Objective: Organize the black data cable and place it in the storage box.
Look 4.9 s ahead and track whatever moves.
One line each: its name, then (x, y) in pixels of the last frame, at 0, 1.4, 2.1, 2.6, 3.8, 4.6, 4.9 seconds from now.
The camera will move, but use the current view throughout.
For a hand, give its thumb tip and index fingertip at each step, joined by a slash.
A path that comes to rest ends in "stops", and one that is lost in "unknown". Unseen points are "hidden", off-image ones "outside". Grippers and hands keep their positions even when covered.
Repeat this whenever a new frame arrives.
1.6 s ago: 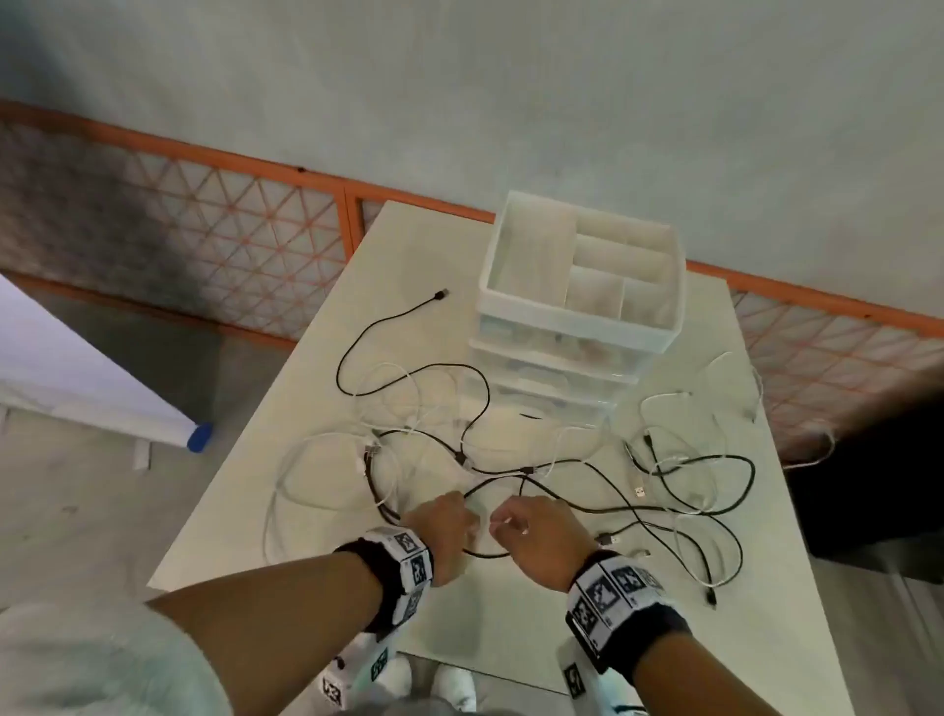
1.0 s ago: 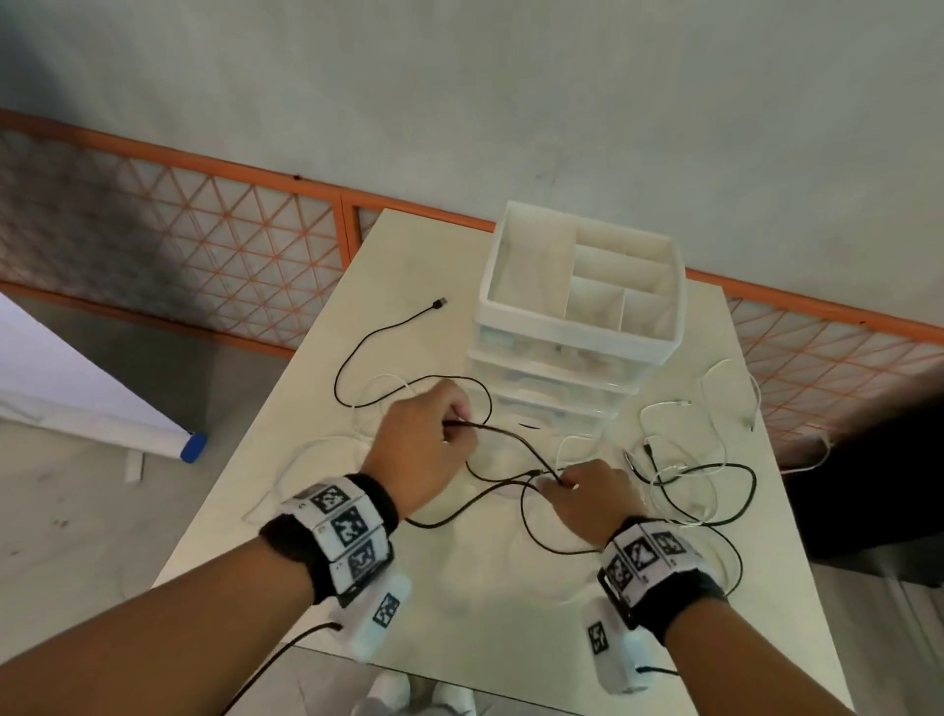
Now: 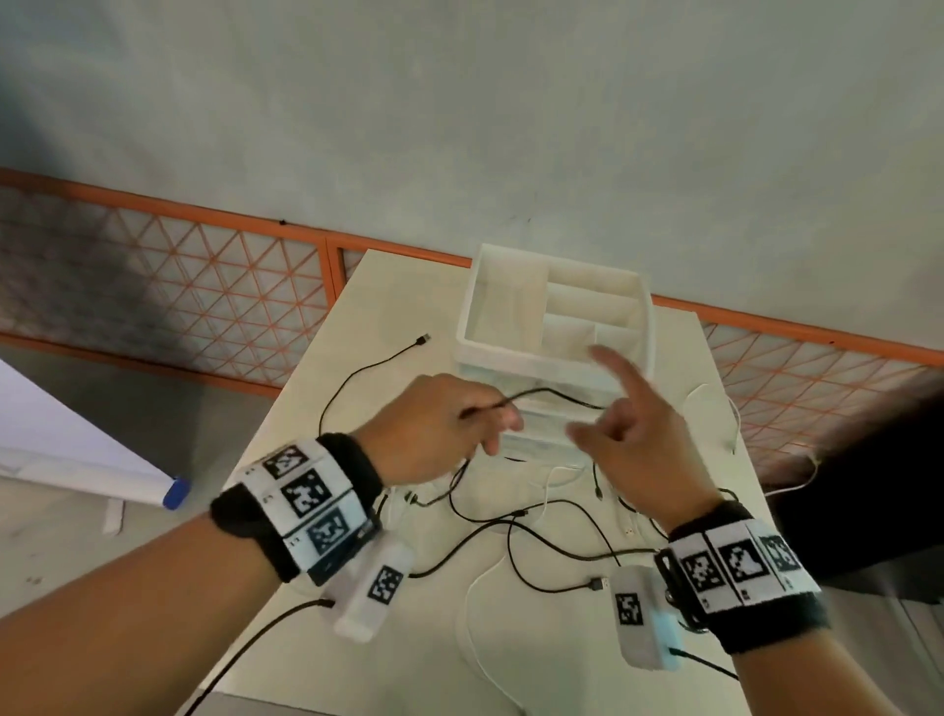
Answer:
black data cable: (546, 390) (526, 452) (487, 439) (496, 414) (553, 418) (554, 413) (555, 426)
bunch of white data cables: (469, 613) (469, 613) (554, 454) (499, 400) (511, 390) (549, 399) (563, 406)
left hand: (510, 409)/(520, 429) (451, 504)/(467, 523) (461, 450)/(469, 477) (419, 434)/(431, 461) (482, 418)/(489, 447) (477, 391)/(488, 427) (483, 418)/(474, 454)
right hand: (573, 425)/(577, 365) (489, 616)/(453, 586) (536, 450)/(542, 457) (612, 355)/(600, 362) (696, 322)/(692, 331) (629, 383)/(632, 401) (681, 362)/(668, 369)

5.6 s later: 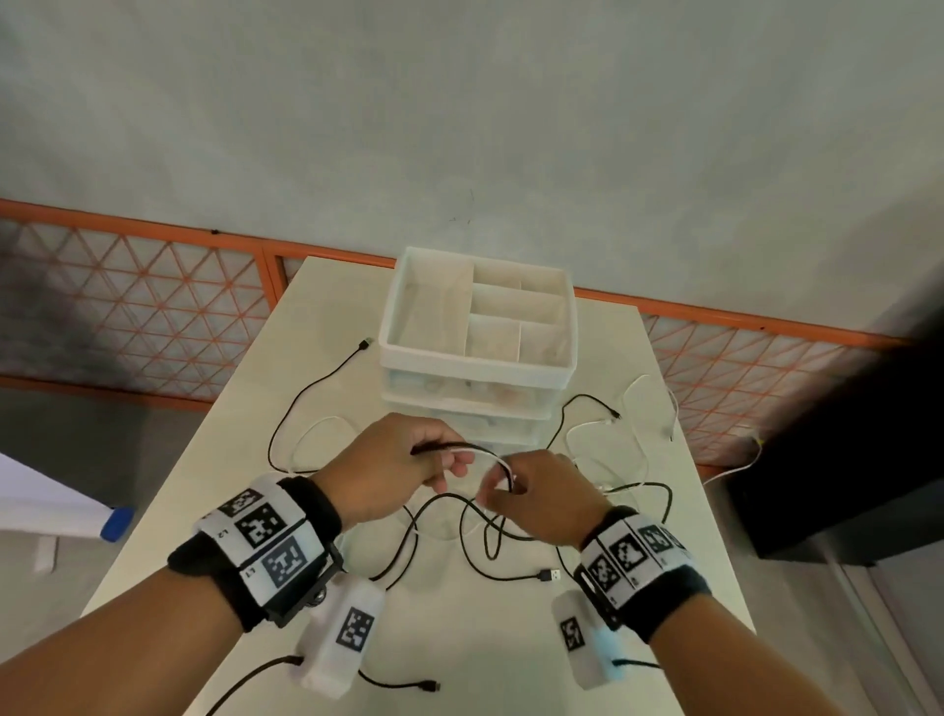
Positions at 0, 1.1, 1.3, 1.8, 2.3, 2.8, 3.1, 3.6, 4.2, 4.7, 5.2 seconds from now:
black data cable: (479, 447) (472, 423) (468, 420) (476, 423) (454, 409) (474, 350) (402, 369) (433, 327) (426, 418) (437, 401) (499, 360)
bunch of white data cables: (487, 455) (482, 438) (482, 438) (493, 450) (502, 409) (435, 369) (422, 325) (449, 374) (495, 412) (478, 399) (489, 373)
left hand: (450, 453)/(468, 459) (408, 437)/(417, 445) (419, 426)/(421, 449) (420, 428)/(433, 445) (392, 393)/(401, 413) (422, 346)/(437, 362) (316, 329)/(332, 343) (424, 342)/(433, 364) (365, 428)/(378, 446) (382, 389)/(399, 410) (435, 365)/(456, 389)
right hand: (478, 493)/(488, 494) (510, 522)/(508, 524) (579, 485)/(579, 471) (540, 540)/(537, 515) (534, 380)/(530, 384) (466, 275)/(457, 275) (536, 337)/(542, 352) (446, 320)/(430, 354) (641, 353)/(623, 332) (557, 386)/(554, 393) (508, 406)/(516, 429)

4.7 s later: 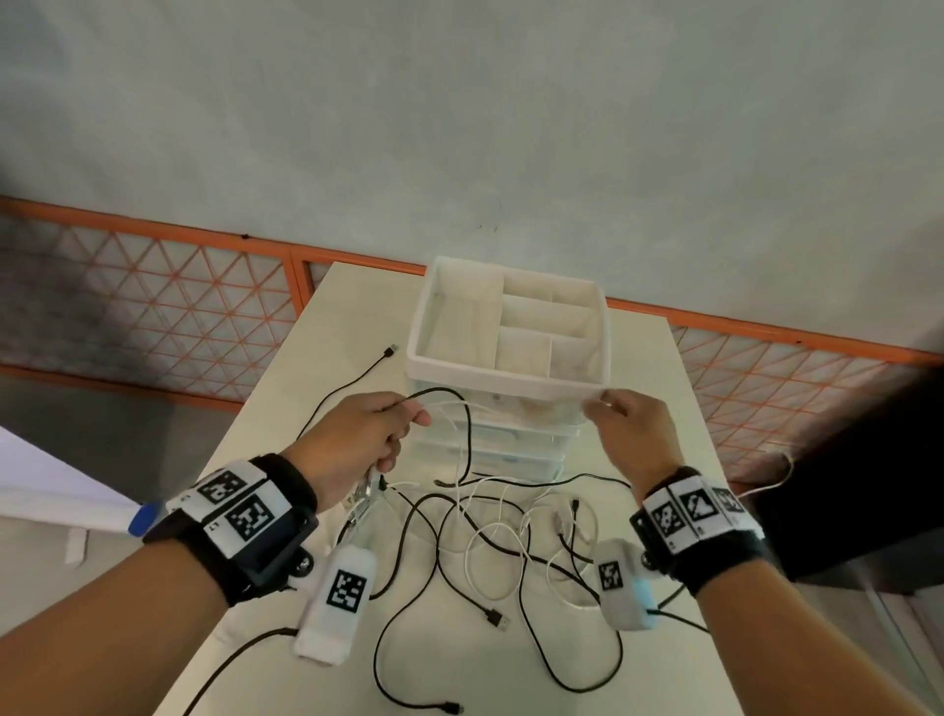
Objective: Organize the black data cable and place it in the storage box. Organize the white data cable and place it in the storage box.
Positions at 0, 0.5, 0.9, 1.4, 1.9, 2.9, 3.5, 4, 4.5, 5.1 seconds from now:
black data cable: (468, 416) (533, 376) (523, 415) (520, 450) (482, 454) (528, 419) (510, 448) (539, 404) (497, 451) (515, 448)
bunch of white data cables: (509, 415) (522, 389) (523, 430) (520, 463) (489, 469) (529, 405) (534, 411) (527, 381) (541, 406) (526, 387)
left hand: (412, 403)/(429, 425) (469, 382)/(490, 407) (424, 433)/(442, 445) (449, 446)/(439, 482) (409, 471)/(403, 489) (465, 414)/(472, 433) (455, 441)/(466, 463) (498, 378)/(509, 402) (426, 422)/(430, 451) (493, 377)/(506, 403)
right hand: (590, 404)/(587, 410) (539, 423)/(548, 447) (619, 421)/(607, 407) (579, 453)/(583, 465) (543, 587)/(550, 576) (592, 279)/(571, 289) (683, 293)/(660, 305) (544, 368)/(547, 393) (693, 343)/(673, 319) (535, 353)/(542, 366)

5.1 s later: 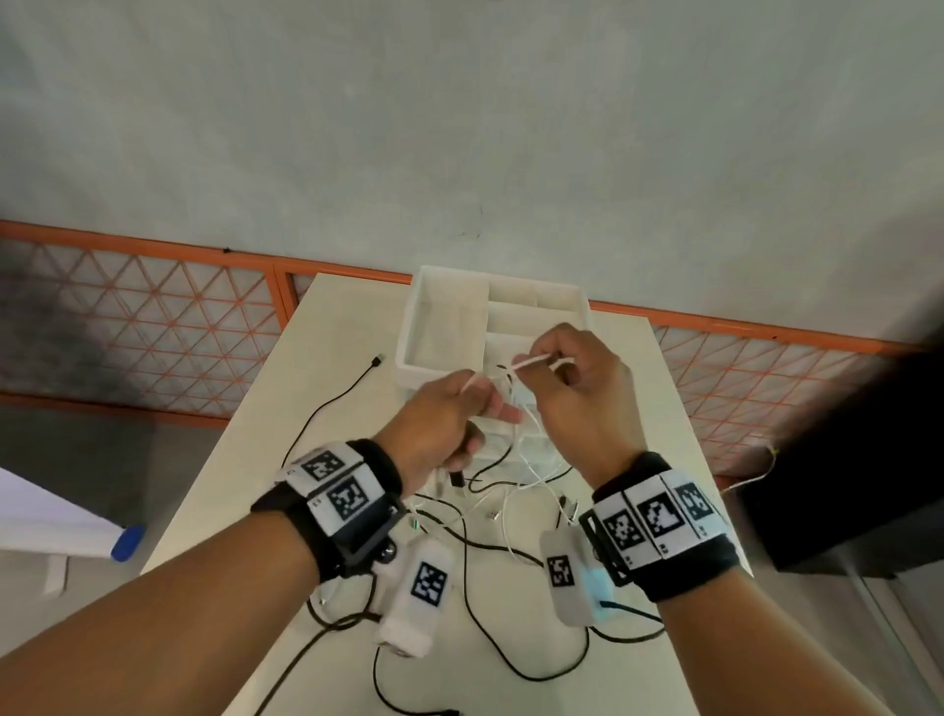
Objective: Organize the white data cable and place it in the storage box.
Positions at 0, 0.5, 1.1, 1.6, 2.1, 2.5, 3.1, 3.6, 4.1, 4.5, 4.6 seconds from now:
black data cable: (504, 452) (508, 435) (487, 465) (494, 382) (472, 456) (550, 423) (483, 400) (486, 432) (500, 419) (549, 383) (542, 403)
bunch of white data cables: (513, 391) (531, 391) (520, 410) (468, 420) (492, 460) (506, 382) (471, 417) (471, 392) (497, 385) (546, 389) (535, 415)
left hand: (481, 383)/(494, 407) (496, 372)/(514, 397) (418, 436)/(418, 469) (474, 383)/(474, 423) (376, 439)/(384, 465) (488, 397)/(503, 424) (418, 358)/(435, 380) (433, 401)/(448, 426) (458, 374)/(473, 411) (475, 366)/(497, 387) (461, 408)/(468, 434)
right hand: (521, 357)/(528, 370) (548, 367)/(570, 375) (681, 329)/(692, 340) (478, 424)/(471, 417) (595, 313)/(594, 345) (560, 304)/(555, 316) (600, 437)/(591, 410) (528, 355)/(515, 371) (505, 391)/(504, 378) (575, 412)/(604, 452) (604, 400)/(611, 427)

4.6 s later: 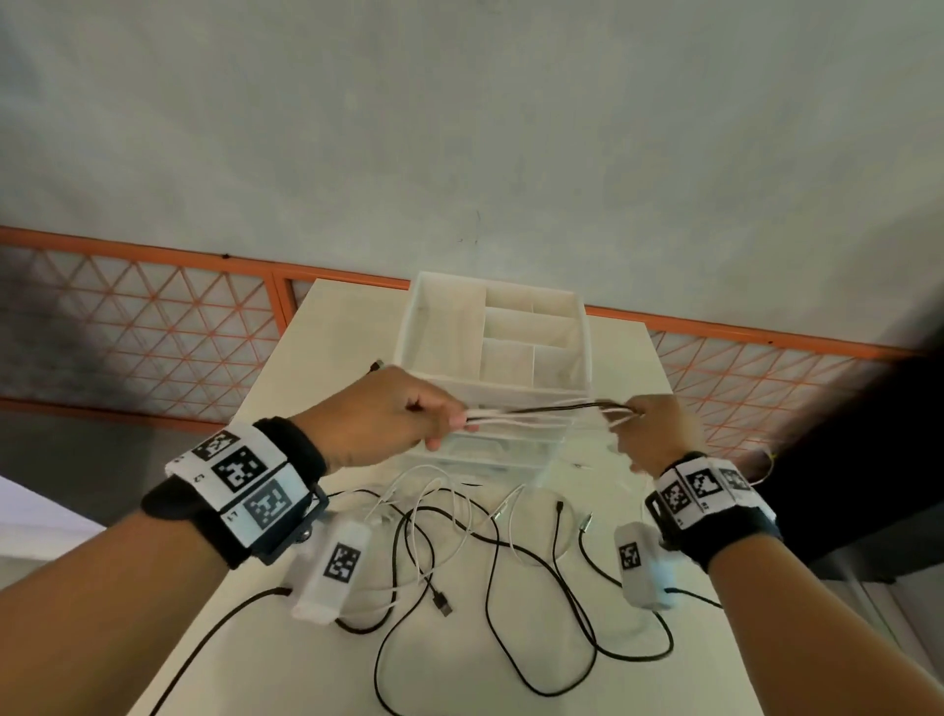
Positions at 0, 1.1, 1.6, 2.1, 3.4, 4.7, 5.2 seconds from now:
black data cable: (538, 407) (495, 459) (490, 432) (512, 426) (491, 448) (535, 418) (507, 467)
bunch of white data cables: (531, 419) (489, 472) (483, 445) (490, 409) (473, 444) (528, 412) (503, 460)
left hand: (457, 413)/(464, 438) (405, 475)/(417, 497) (420, 430)/(420, 453) (441, 406)/(442, 427) (419, 418)/(423, 435) (447, 442)/(448, 457) (479, 430)/(447, 476)
right hand: (600, 404)/(607, 432) (556, 468)/(556, 429) (482, 513)/(477, 514) (580, 286)/(585, 310) (612, 381)/(642, 378) (629, 395)/(619, 377) (520, 495)/(529, 503)

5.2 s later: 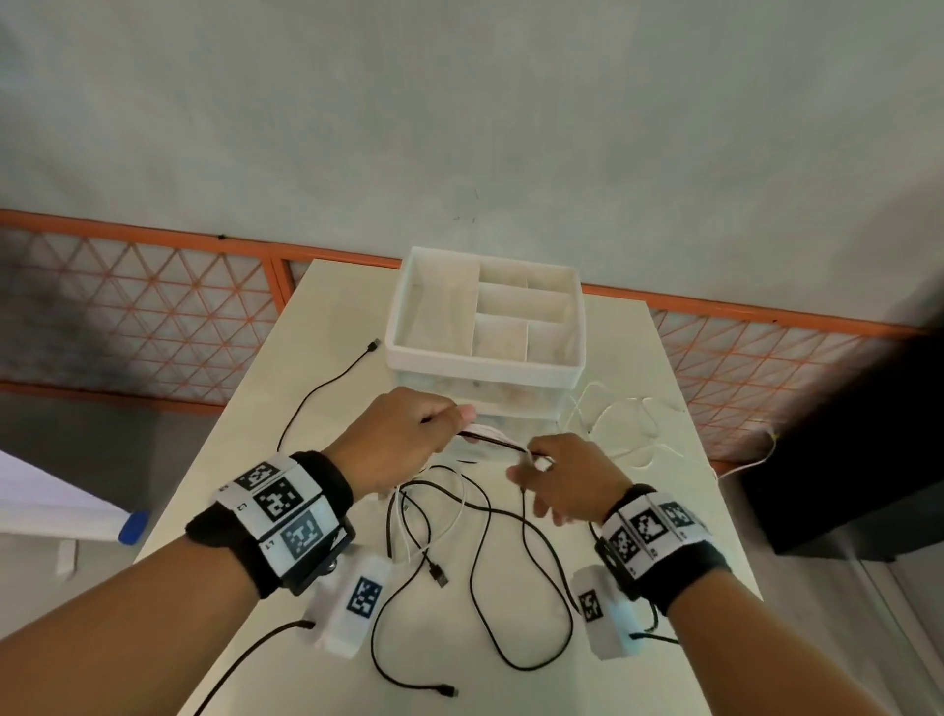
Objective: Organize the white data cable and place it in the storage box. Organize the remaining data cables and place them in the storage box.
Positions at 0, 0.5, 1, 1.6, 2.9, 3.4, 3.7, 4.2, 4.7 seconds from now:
black data cable: (499, 441) (492, 438) (468, 434) (459, 436) (472, 422) (477, 408) (488, 399) (520, 377) (505, 417)
bunch of white data cables: (494, 434) (486, 452) (469, 443) (428, 387) (473, 405) (483, 407) (463, 415) (527, 376) (502, 427)
left hand: (469, 403)/(436, 448) (415, 457)/(424, 475) (398, 432)/(396, 441) (377, 424)/(388, 443) (381, 407)/(401, 423) (405, 388)/(421, 412) (452, 362)/(463, 407) (442, 388)/(452, 428) (426, 393)/(425, 432)
right hand: (513, 470)/(522, 478) (558, 466)/(561, 418) (375, 515)/(388, 483) (584, 263)/(561, 260) (650, 364)/(660, 340) (643, 367)/(654, 334) (493, 421)/(513, 365) (603, 331)/(616, 344) (616, 416)/(627, 366)

